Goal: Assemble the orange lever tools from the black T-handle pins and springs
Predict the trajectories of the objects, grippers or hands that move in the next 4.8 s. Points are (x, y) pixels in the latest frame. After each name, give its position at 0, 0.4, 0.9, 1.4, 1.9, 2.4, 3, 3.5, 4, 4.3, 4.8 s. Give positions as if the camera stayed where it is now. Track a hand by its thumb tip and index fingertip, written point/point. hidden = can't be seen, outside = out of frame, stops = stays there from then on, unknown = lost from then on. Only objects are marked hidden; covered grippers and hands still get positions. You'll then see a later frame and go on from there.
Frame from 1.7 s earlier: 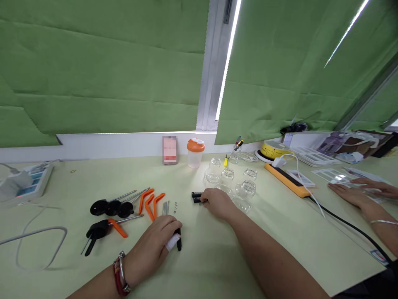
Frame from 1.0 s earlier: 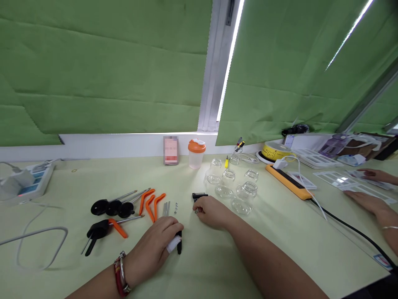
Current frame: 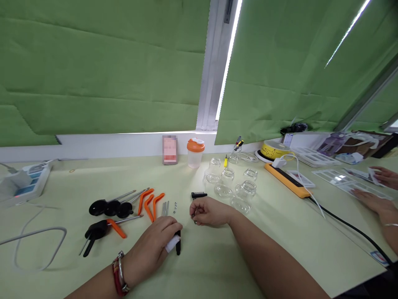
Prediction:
black plastic T-handle pin: (178, 244) (178, 244) (178, 244) (179, 244) (179, 248) (179, 247) (179, 246) (178, 235) stops
small metal spring: (195, 218) (196, 219) (195, 219) (203, 223) hidden hidden hidden hidden hidden hidden hidden
left hand: (175, 237)/(186, 231) (175, 237)/(185, 232) (176, 237)/(185, 231) (176, 236)/(185, 231) (178, 236)/(185, 233) (178, 236)/(184, 233) (177, 236)/(185, 234) (177, 236)/(179, 230) (177, 235)/(177, 238) stops
right hand: (196, 222)/(192, 217) (200, 224)/(194, 220) (199, 223)/(193, 218) (205, 220)/(201, 216) (193, 238)/(188, 233) (190, 240)/(186, 238) (186, 236)/(181, 237) (187, 235)/(184, 236) (184, 227)/(183, 227) (179, 231)/(180, 229) (176, 233)/(177, 232)

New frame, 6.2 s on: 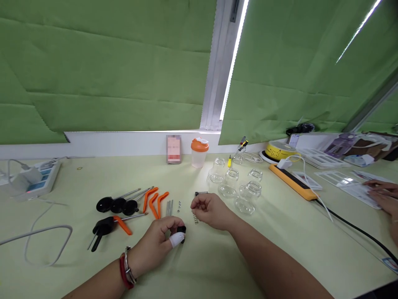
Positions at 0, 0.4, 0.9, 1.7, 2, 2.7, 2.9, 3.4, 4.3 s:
black plastic T-handle pin: (182, 232) (182, 231) (181, 233) (169, 238) (168, 244) hidden hidden hidden hidden
black plastic T-handle pin: (205, 199) (205, 199) (205, 199) (205, 199) (202, 200) (196, 219) (186, 228) (184, 230) (182, 233)
small metal spring: (195, 218) (185, 222) hidden hidden hidden hidden hidden hidden hidden
left hand: (184, 233)/(184, 234) (183, 233)/(182, 236) (180, 226)/(182, 229) (169, 225)/(172, 228) (169, 226)/(172, 229) (173, 227)/(176, 225) (178, 230)/(185, 224) (180, 230)/(186, 231) (182, 235)/(185, 235)
right hand: (194, 215)/(192, 212) (187, 222)/(185, 220) (190, 249)/(180, 225) (167, 260)/(172, 229) (204, 203)/(200, 202) (198, 224)/(195, 221) (191, 233)/(187, 228) (186, 237)/(184, 232) (206, 197)/(202, 200)

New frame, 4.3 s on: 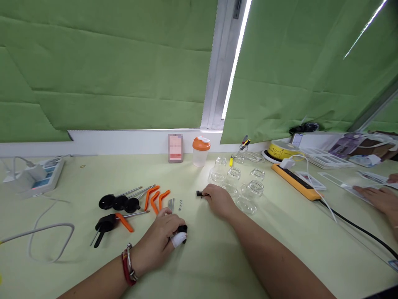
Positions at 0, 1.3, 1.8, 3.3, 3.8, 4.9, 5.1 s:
small metal spring: (204, 196) (197, 206) (201, 210) (200, 211) (206, 220) hidden hidden
right hand: (208, 196)/(203, 199) (196, 211)/(192, 208) (202, 216)/(198, 212) (199, 213)/(198, 207) (202, 213)/(205, 211) (201, 221)/(200, 222) (195, 218)/(194, 218)

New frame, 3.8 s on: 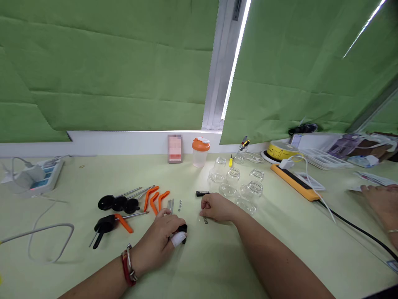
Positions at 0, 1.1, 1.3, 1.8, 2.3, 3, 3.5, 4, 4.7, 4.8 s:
small metal spring: (205, 220) hidden hidden hidden hidden (204, 216) (196, 218) (186, 220) hidden hidden
right hand: (202, 213)/(204, 211) (201, 221)/(199, 223) (194, 218)/(194, 218) (186, 228)/(186, 226) (187, 229)/(184, 226) (198, 204)/(199, 206) (206, 216)/(201, 217) (187, 219)/(187, 214) (191, 229)/(186, 229) (191, 230)/(186, 230)

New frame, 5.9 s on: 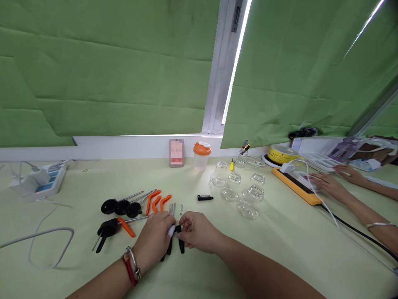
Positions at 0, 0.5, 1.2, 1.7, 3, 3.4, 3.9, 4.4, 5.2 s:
black plastic T-handle pin: (205, 198) (204, 197) (202, 198) (201, 207) (189, 243) (190, 244) (186, 245) (186, 244) (189, 244)
small metal spring: (204, 198) (204, 198) (204, 198) (204, 198) (200, 201) (197, 211) (201, 206) (203, 206) (205, 203)
left hand: (171, 226)/(177, 231) (169, 228)/(177, 229) (170, 229)/(179, 229) (173, 228)/(180, 229) (186, 235)/(184, 241) (185, 236)/(186, 241) stops
right hand: (178, 240)/(180, 228) (208, 198)/(203, 196) (207, 202)/(202, 198) (206, 209)/(204, 209) (205, 204)/(197, 204) (204, 216)/(194, 213) (201, 214)/(196, 207) (203, 213)/(200, 209) (201, 211)/(201, 205)

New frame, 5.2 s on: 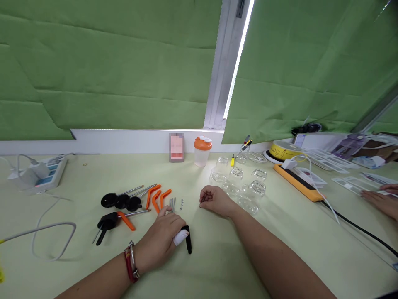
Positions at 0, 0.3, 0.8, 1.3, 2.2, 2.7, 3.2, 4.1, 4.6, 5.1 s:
small metal spring: (205, 199) (203, 199) (207, 205) (207, 207) (208, 214) stops
left hand: (186, 231)/(187, 234) (186, 230)/(186, 235) (186, 231)/(186, 235) (186, 231)/(185, 236) (189, 238)/(182, 239) stops
right hand: (201, 206)/(201, 200) (202, 200)/(202, 197) (207, 213)/(204, 208) (207, 217)/(203, 205) (203, 208)/(200, 208) (202, 209)/(199, 210) (201, 210)/(199, 213) (188, 233)/(184, 230) (188, 235)/(184, 232) (209, 204)/(212, 201)

